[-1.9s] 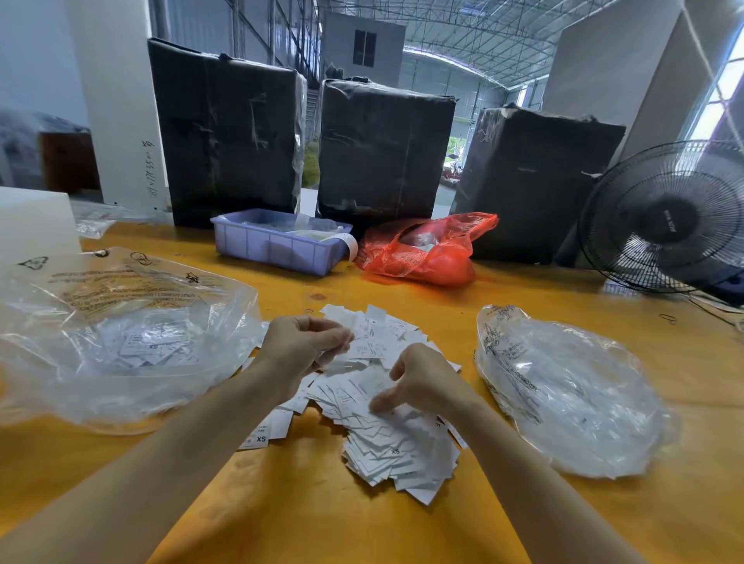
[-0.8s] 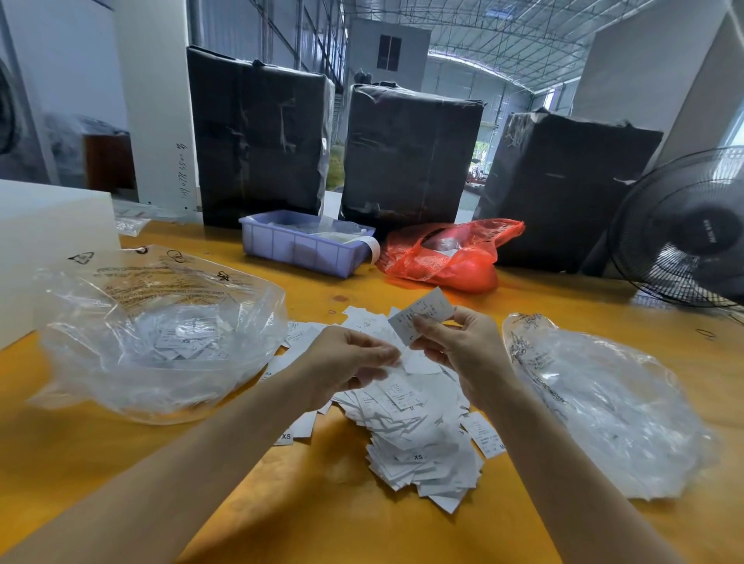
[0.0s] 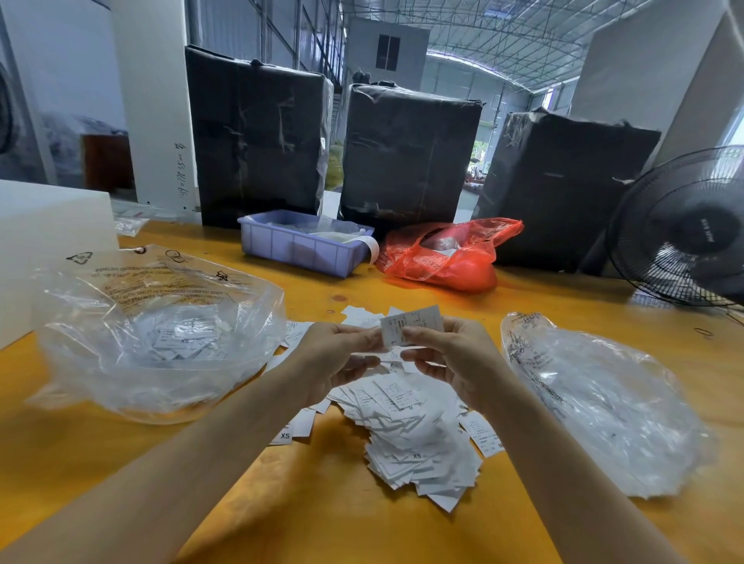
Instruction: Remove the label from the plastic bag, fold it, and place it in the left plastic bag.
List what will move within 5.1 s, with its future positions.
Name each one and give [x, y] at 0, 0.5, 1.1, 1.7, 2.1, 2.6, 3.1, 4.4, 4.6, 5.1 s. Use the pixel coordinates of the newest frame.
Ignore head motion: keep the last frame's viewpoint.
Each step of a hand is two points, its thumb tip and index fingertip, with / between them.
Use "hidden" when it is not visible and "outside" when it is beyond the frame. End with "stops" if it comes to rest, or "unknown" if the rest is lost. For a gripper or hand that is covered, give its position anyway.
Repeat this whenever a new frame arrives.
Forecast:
right hand: [399, 330]/[399, 327] [398, 339]/[400, 335] [396, 344]/[398, 338] [406, 324]/[408, 318] [403, 327]/[406, 319] [395, 343]/[401, 340] [394, 349]/[402, 347] [407, 331]/[421, 330] stops

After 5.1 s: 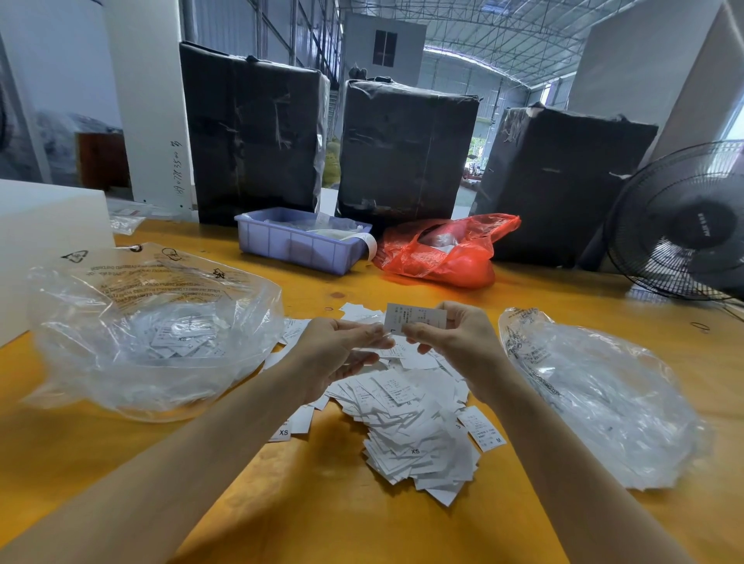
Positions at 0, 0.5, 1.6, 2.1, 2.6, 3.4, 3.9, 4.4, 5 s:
white printed label: [415, 319] [407, 342] [393, 359] [382, 359] [387, 349] [389, 351] [204, 292] hidden hidden
small clear plastic sleeve: [389, 351] [386, 353] [384, 363] [381, 362] [385, 352] [387, 355] [204, 292] hidden hidden
left hand: [385, 326]/[388, 328] [389, 331]/[392, 341] [382, 332]/[388, 365] [382, 321]/[393, 354] [383, 335]/[378, 342] [391, 342]/[388, 349] [179, 277]/[178, 288] [226, 302]/[211, 291] [327, 283]/[324, 262]
right hand: [404, 329]/[414, 326] [392, 356]/[400, 351] [390, 362]/[384, 343] [386, 332]/[375, 335] [392, 341]/[392, 315] [399, 332]/[401, 333] [565, 347]/[564, 354] [571, 392]/[572, 393] [544, 338]/[546, 340]

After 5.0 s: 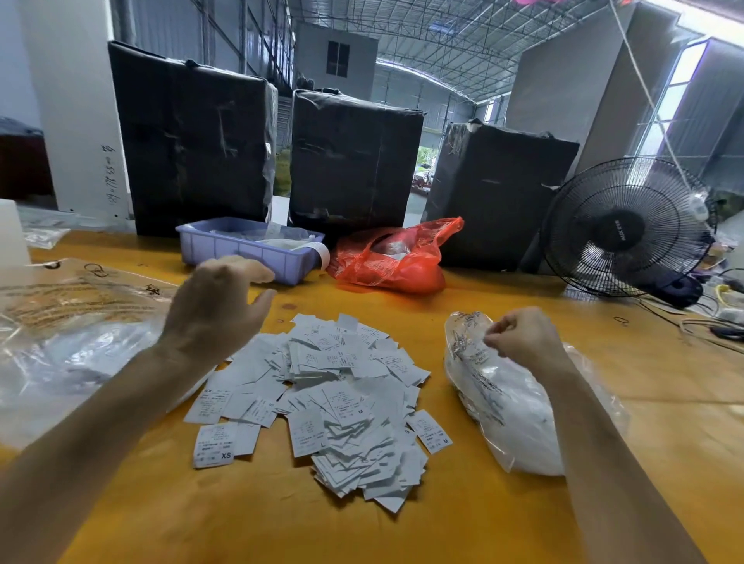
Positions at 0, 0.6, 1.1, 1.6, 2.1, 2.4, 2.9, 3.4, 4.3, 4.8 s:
white printed label: [307, 433] [307, 433] [307, 433] [307, 433] [309, 412] [358, 338] [357, 324] [353, 325] [360, 325] [363, 320]
small clear plastic sleeve: [482, 343] [356, 352] [337, 358] [337, 360] [299, 344] [309, 351] [331, 360] stops
left hand: [271, 296]/[268, 274] [354, 344]/[357, 353] [344, 381]/[335, 340] [344, 356]/[339, 364] [309, 337]/[296, 332] [315, 333]/[309, 335] [337, 348]/[335, 350] [337, 348]/[337, 350] [333, 344]/[329, 347] [334, 346]/[332, 347]
right hand: [486, 339]/[487, 341] [360, 334]/[355, 329] [333, 356]/[333, 358] [331, 336]/[342, 357] [291, 443]/[306, 392] [349, 343]/[353, 348] [348, 330]/[347, 322] [345, 330]/[347, 320] [349, 330]/[347, 326] [353, 325]/[352, 321]

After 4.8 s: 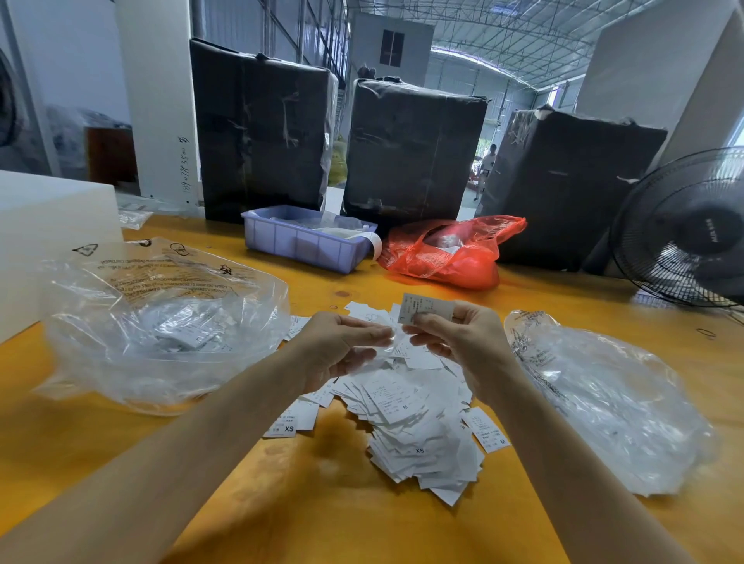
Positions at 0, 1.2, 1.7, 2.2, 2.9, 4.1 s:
white printed label: [425, 310] [413, 333] [417, 329] [419, 321] [418, 322] [405, 341]
right hand: [414, 315]/[411, 311] [403, 346]/[409, 340] [406, 339]/[415, 335] [405, 329]/[420, 328] [406, 330]/[420, 330] [403, 338]/[405, 322]

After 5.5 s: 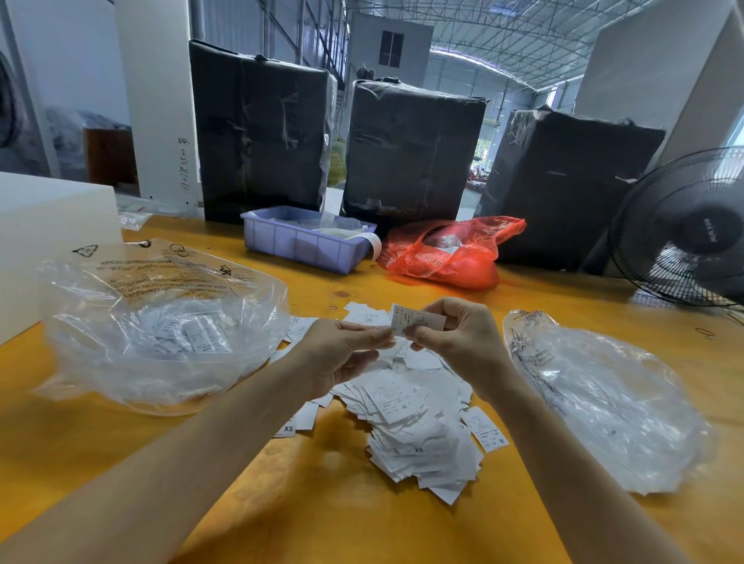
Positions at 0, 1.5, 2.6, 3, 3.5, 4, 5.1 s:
white printed label: [417, 322] [408, 350] [384, 347] [384, 359] [383, 360] [246, 284] hidden
small clear plastic sleeve: [392, 349] [391, 358] [381, 351] [382, 362] [382, 363] [246, 284] hidden
left hand: [394, 332]/[394, 334] [401, 338]/[397, 349] [381, 323]/[378, 331] [383, 324]/[383, 335] [390, 323]/[387, 339] [248, 277]/[240, 280] [390, 358]/[389, 351]
right hand: [406, 331]/[415, 324] [390, 373]/[397, 332] [389, 335]/[391, 322] [388, 347]/[388, 335] [395, 344]/[400, 332] [395, 340]/[398, 331] [563, 386]/[583, 391]

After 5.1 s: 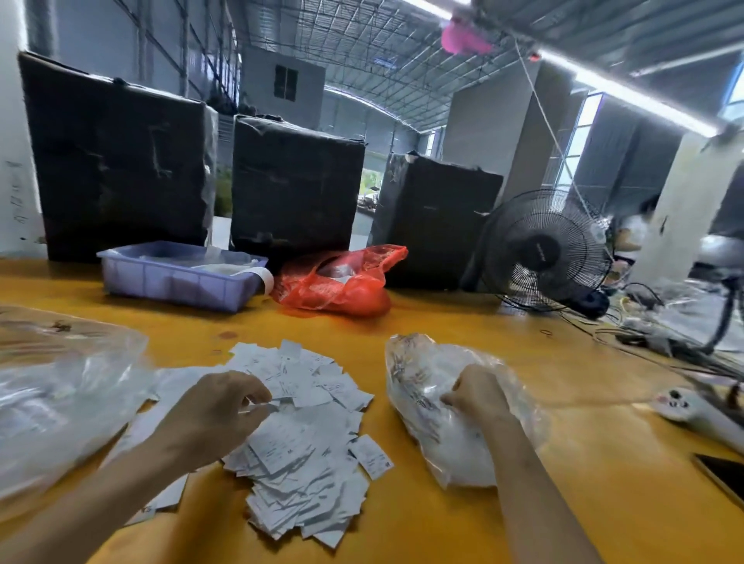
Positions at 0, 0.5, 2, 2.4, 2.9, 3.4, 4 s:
white printed label: [277, 442] [277, 442] [277, 442] [277, 442] [270, 430] [301, 385] [287, 416]
small clear plastic sleeve: [263, 406] [256, 405] [274, 402] [251, 392] [243, 388] [258, 381] [266, 385]
left hand: [273, 401]/[273, 394] [270, 403]/[273, 394] [265, 394]/[264, 401] [237, 382]/[238, 383] [255, 399]/[243, 383] [261, 403]/[251, 375] [278, 407]/[270, 375]
right hand: [441, 399]/[457, 400] [462, 369]/[458, 372] [456, 360]/[453, 367] [441, 349]/[443, 347] [267, 453]/[305, 432] [301, 364]/[294, 375] [251, 390]/[266, 400]

